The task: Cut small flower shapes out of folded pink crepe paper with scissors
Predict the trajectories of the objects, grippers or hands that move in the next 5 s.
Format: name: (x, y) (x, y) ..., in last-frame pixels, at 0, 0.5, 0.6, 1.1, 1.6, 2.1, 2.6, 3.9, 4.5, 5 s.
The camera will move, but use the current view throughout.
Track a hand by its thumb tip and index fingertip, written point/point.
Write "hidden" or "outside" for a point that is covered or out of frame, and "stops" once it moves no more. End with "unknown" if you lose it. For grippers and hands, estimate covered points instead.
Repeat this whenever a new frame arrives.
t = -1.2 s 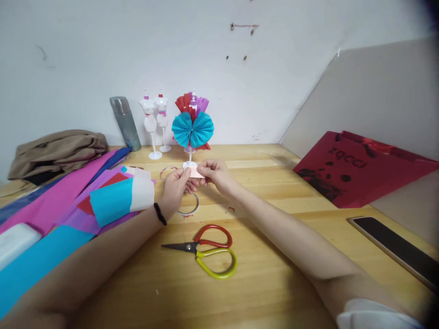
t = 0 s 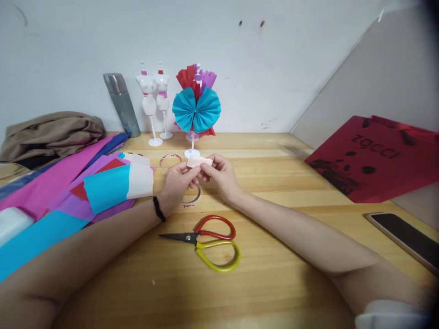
small piece of pale pink crepe paper: (199, 163) (200, 168) (201, 167) (207, 163) (206, 164) (207, 158) (205, 159) (202, 165) (201, 159) (200, 158)
left hand: (203, 167)/(201, 172) (202, 168)/(196, 170) (202, 166)/(197, 168) (201, 160)/(202, 165) (206, 152)/(210, 163) (208, 156)/(205, 161) (210, 156)/(206, 162) (207, 157)/(202, 169) (211, 163)/(203, 168) (207, 162)/(200, 166)
right hand: (200, 163)/(206, 167) (198, 167)/(205, 169) (199, 166)/(205, 167) (206, 162)/(206, 161) (211, 160)/(201, 161) (211, 152)/(203, 150) (206, 154)/(202, 155) (201, 155)/(203, 169) (202, 157)/(203, 161) (202, 158)/(204, 160)

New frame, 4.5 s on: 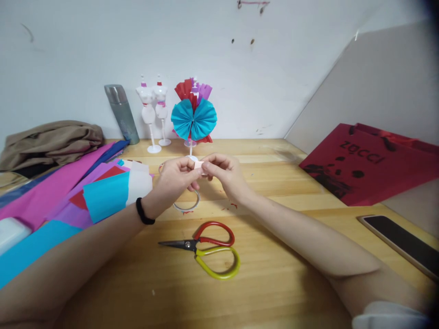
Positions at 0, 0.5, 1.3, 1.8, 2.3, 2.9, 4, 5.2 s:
small piece of pale pink crepe paper: (199, 166) (198, 166) (192, 156) (190, 155) (183, 149) (189, 155) stops
scissors with red and yellow handles: (202, 247) (202, 247) (202, 247) (202, 247) (211, 232) (223, 165) stops
left hand: (208, 171)/(201, 176) (204, 170)/(198, 173) (201, 155)/(199, 162) (200, 155)/(197, 160) (194, 149)/(192, 153) (208, 156)/(204, 160) (209, 161)/(204, 166) (211, 161)/(208, 162)
right hand: (200, 165)/(201, 169) (200, 166)/(202, 168) (201, 226)/(203, 223) (215, 253)/(189, 236) (229, 233)/(200, 233) (212, 181)/(214, 165) (212, 179)/(211, 165) (214, 176)/(213, 164)

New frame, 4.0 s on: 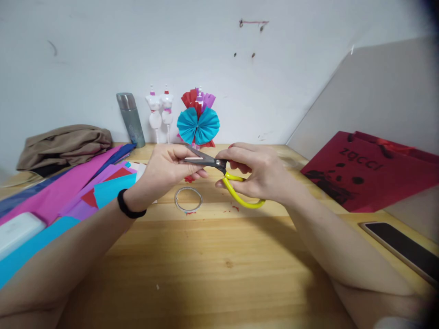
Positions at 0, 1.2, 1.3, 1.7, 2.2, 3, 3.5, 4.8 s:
small piece of pale pink crepe paper: (194, 159) (194, 159) (194, 159) (193, 159) (193, 158) (193, 160) (193, 159) (203, 175)
left hand: (213, 163)/(208, 168) (215, 163)/(212, 164) (214, 163)/(212, 163) (210, 163)/(211, 165) (211, 161)/(208, 164) (211, 164)/(208, 168) (212, 163)/(210, 166) (206, 181)/(214, 154)
right hand: (215, 180)/(214, 167) (217, 177)/(217, 166) (218, 176)/(217, 165) (221, 171)/(216, 164) (218, 174)/(217, 162) (216, 177)/(214, 165) (215, 177)/(213, 166) (200, 182)/(211, 166)

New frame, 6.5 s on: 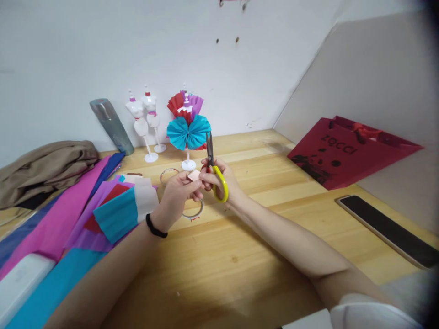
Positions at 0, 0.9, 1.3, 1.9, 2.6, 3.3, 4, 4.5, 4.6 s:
left hand: (206, 182)/(201, 182) (204, 177)/(197, 184) (203, 179)/(197, 186) (200, 179)/(195, 177) (202, 180)/(197, 183) (202, 181)/(195, 185) (192, 171)/(191, 178) (201, 180)/(202, 182) (200, 179)/(200, 181)

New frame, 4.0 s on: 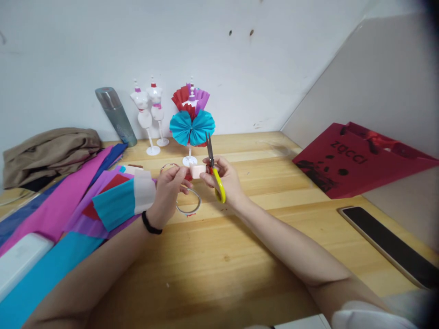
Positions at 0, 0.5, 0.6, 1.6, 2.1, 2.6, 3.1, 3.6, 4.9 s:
small piece of pale pink crepe paper: (198, 171) (195, 172) (194, 172) (192, 173) (195, 173) (185, 166) (197, 182) (196, 175) (186, 162)
left hand: (192, 166)/(190, 174) (200, 177)/(200, 179) (199, 176)/(199, 178) (199, 176)/(196, 179) (203, 178)/(197, 180) (190, 170)/(189, 170) (189, 176)/(198, 172) (200, 175)/(197, 185) (186, 163)/(186, 165)
right hand: (197, 176)/(205, 163) (193, 180)/(203, 164) (194, 179)/(203, 163) (192, 182)/(201, 166) (194, 181)/(202, 165) (198, 180)/(203, 166) (198, 182)/(200, 169) (192, 187)/(200, 166) (198, 188)/(200, 166)

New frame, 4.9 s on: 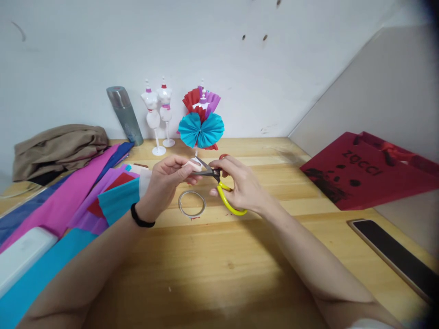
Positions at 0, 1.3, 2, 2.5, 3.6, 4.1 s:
small piece of pale pink crepe paper: (195, 164) (194, 164) (192, 166) (193, 166) (194, 166) (206, 178)
left hand: (196, 165)/(195, 167) (195, 166)/(192, 166) (196, 167)/(193, 166) (196, 167)/(189, 166) (195, 165)/(192, 167) (207, 180)/(202, 179)
right hand: (206, 192)/(208, 169) (205, 188)/(207, 170) (206, 186)/(207, 172) (206, 188)/(207, 173) (209, 181)/(215, 174) (204, 186)/(215, 171)

